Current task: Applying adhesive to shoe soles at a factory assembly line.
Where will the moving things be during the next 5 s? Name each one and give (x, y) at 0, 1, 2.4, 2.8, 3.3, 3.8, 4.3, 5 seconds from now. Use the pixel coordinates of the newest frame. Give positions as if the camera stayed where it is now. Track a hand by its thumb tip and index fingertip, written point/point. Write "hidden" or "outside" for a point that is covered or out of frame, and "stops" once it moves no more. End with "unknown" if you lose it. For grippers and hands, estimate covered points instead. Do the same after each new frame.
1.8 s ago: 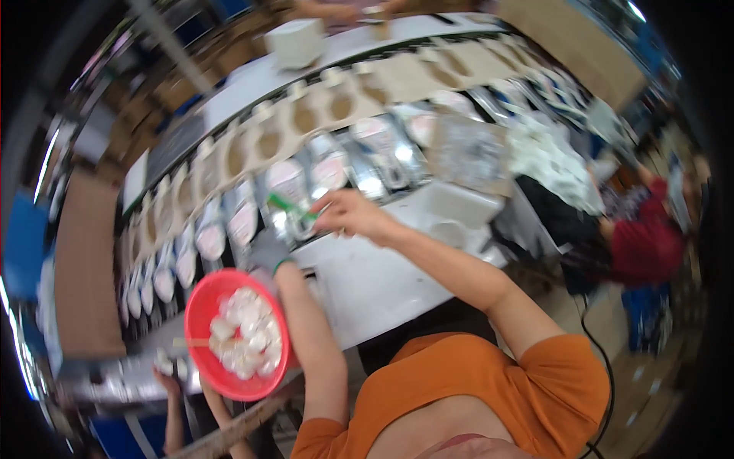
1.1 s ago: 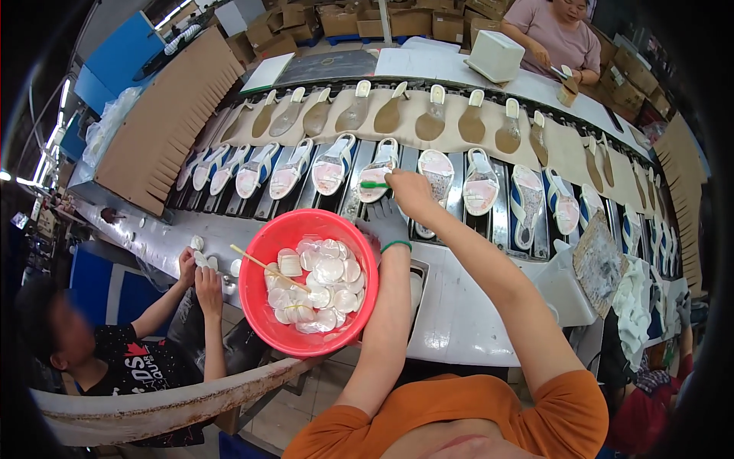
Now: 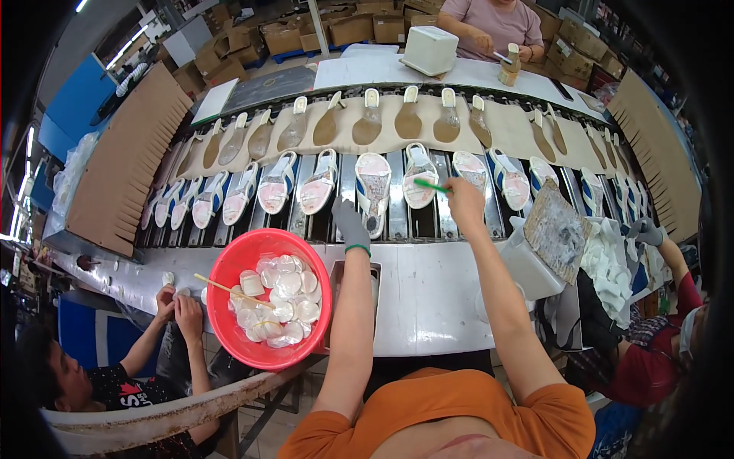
green toothbrush: (432, 186) (436, 219) (509, 312) (508, 316) (461, 340) (477, 305) (484, 291) (465, 322)
white sandal on blue last: (373, 193) (369, 183) (406, 320) (427, 334) (436, 336) stops
left hand: (348, 203)/(342, 195) (387, 201)/(347, 170) (426, 332)/(433, 325) (432, 349)/(437, 339) (445, 343)/(447, 328) (444, 347)/(443, 330) (444, 354)/(444, 335) (436, 366)/(437, 346)
right hand: (450, 194)/(446, 190) (451, 225)/(450, 222) (523, 326)/(525, 319) (519, 331)/(518, 327) (475, 348)/(474, 342) (486, 318)/(489, 315) (494, 303)/(496, 302) (479, 335)/(480, 332)

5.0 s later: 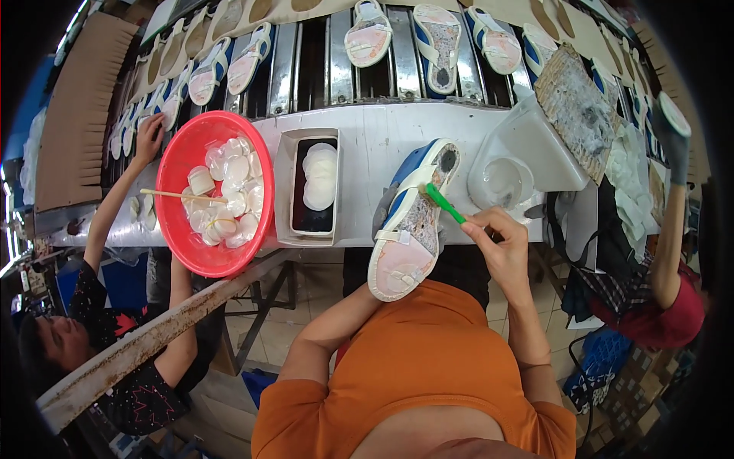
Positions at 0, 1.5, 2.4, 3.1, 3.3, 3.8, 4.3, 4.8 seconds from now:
green toothbrush: (448, 208) (441, 208) (421, 200) (452, 206) (459, 211) (510, 200) (509, 189) (502, 153)
white sandal on blue last: (414, 219) (420, 214) (411, 174) (408, 146) (387, 153) (398, 183) (441, 200) (464, 210)
left hand: (414, 262)/(415, 237) (413, 237)/(420, 207) (434, 210)/(428, 181) (429, 186)/(437, 168) (419, 179)/(409, 161) (365, 161)/(395, 155) (413, 179)/(432, 156) (452, 222)/(444, 163)
right hand: (468, 227)/(468, 223) (464, 237)/(473, 228) (454, 221)/(462, 204) (458, 232)/(460, 224) (489, 227)/(490, 220) (522, 216)/(527, 215) (529, 204)/(531, 194) (529, 172)/(532, 169)

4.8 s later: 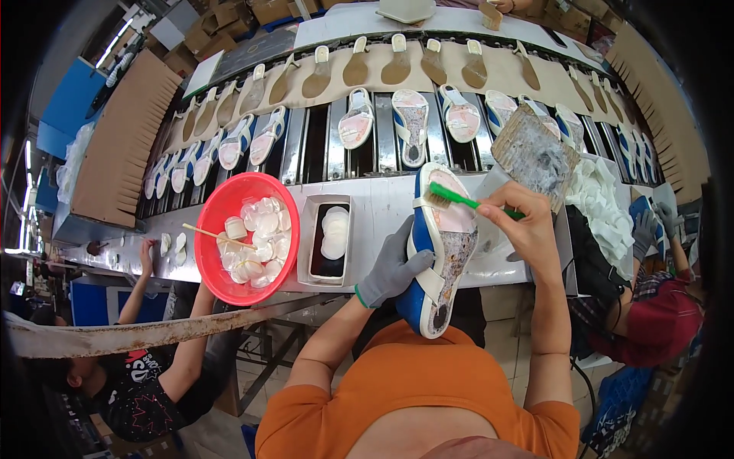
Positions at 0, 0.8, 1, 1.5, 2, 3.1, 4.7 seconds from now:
green toothbrush: (462, 200) (463, 234) (459, 244) (472, 191) (479, 138) (439, 232) (434, 307)
white sandal on blue last: (442, 248) (433, 248) (428, 242) (431, 237) (436, 245) (404, 222) (364, 212)
left hand: (430, 254)/(428, 216) (415, 240)/(421, 209) (409, 231)/(416, 203) (413, 214)/(422, 203) (419, 229)/(422, 212) (366, 201)/(388, 189) (321, 208)/(337, 181)
right hand: (483, 210)/(487, 207) (489, 234)/(494, 223) (487, 244)/(494, 234) (449, 257)/(478, 228) (443, 202)/(476, 178) (471, 245)/(460, 221) (468, 285)/(458, 272)

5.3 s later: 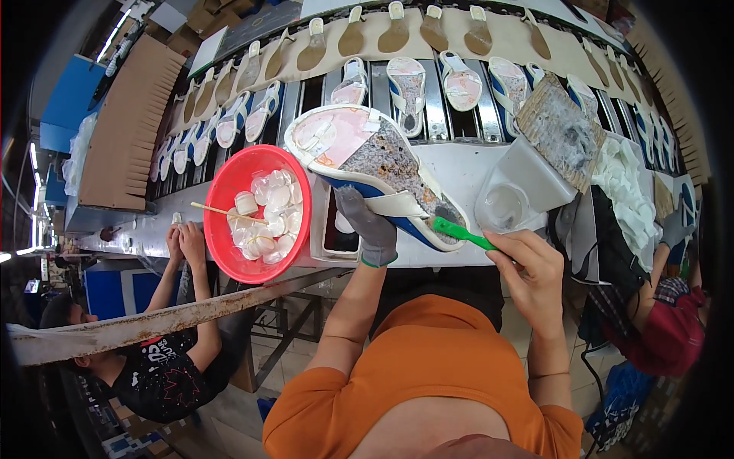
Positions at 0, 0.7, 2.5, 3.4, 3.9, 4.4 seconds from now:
green toothbrush: (466, 235) (475, 147) (563, 192) (526, 211) (485, 214) (524, 199)
white sandal on blue last: (376, 172) (446, 214) (285, 104) stops
white sandal on blue last: (407, 95) (407, 95) (407, 95) (376, 66) (400, 194) (396, 207)
left hand: (341, 191)/(343, 166) (411, 216)/(431, 188) (317, 84)/(327, 80) (400, 87)/(343, 70) (406, 196)/(396, 128) (435, 221)/(429, 196)
right hand: (492, 254)/(490, 235) (505, 180)/(502, 161) (565, 217)/(559, 201) (502, 232)/(508, 252) (479, 210)/(462, 227) (530, 227)/(533, 219)

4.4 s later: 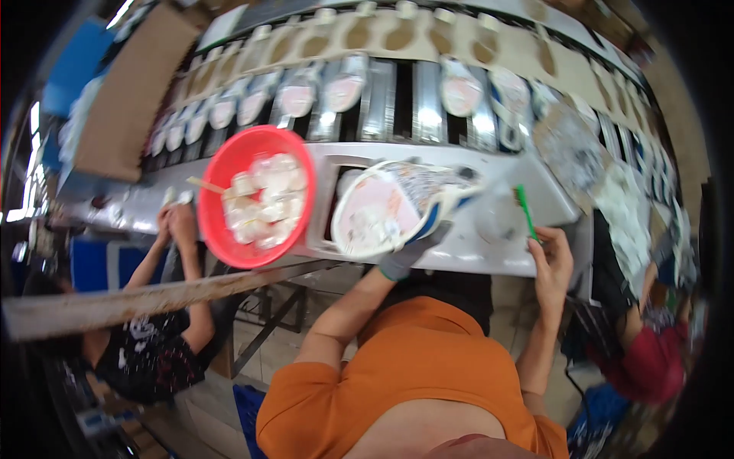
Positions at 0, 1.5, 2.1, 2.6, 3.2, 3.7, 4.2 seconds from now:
green toothbrush: (526, 213) (455, 242) (458, 229) (472, 196) (449, 237) (422, 273) (448, 237)
white sandal on blue last: (401, 207) (429, 249) (427, 246) (426, 244) (425, 247) (426, 243) (428, 234)
left hand: (435, 225)/(433, 199) (416, 239)/(450, 230) (394, 238)/(429, 228) (396, 232)/(429, 222) (407, 249)/(428, 235) (421, 249)/(436, 236) (415, 247)/(433, 235)
right hand: (529, 241)/(532, 233) (469, 250)/(470, 246) (472, 238)/(476, 237) (482, 211)/(487, 212) (464, 248)/(468, 245) (450, 278)/(454, 271) (462, 258)/(468, 257)

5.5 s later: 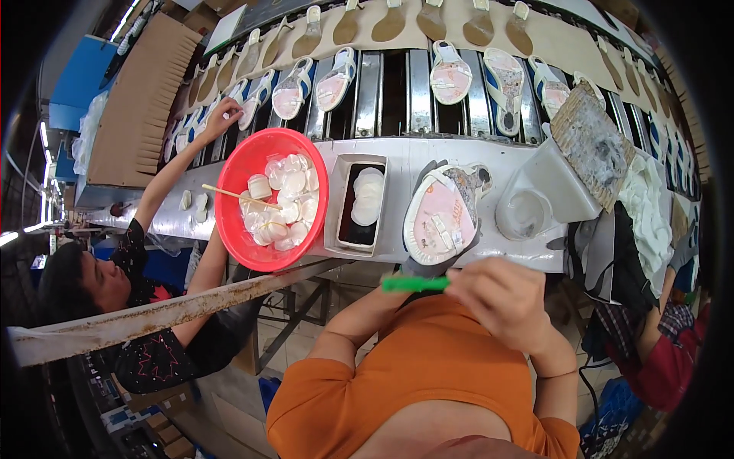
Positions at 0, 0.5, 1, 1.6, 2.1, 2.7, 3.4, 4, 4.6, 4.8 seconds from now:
green toothbrush: (420, 283) (447, 234) (468, 213) (530, 230) (518, 211) (514, 170) (500, 227) (479, 272) stops
white sandal on blue last: (445, 211) (439, 190) (441, 175) (425, 206) (460, 218) (481, 226) (468, 216) (456, 202) (472, 200) (477, 210)
left hand: (458, 240)/(457, 214) (458, 222)/(463, 197) (446, 214)/(449, 185) (393, 170)/(416, 161) (433, 186)/(455, 186) (469, 225)/(478, 203) (445, 192)/(463, 189) (428, 176)/(450, 174) (447, 164)/(466, 170) (461, 166)/(482, 182)
right hand: (462, 274)/(470, 269) (471, 253)/(477, 251) (487, 240)/(487, 234) (542, 246)/(545, 243) (535, 228)/(534, 216) (534, 190)/(537, 183) (529, 233)/(535, 222) (512, 273)/(516, 264) (512, 269)/(521, 259) (510, 266)/(515, 250)

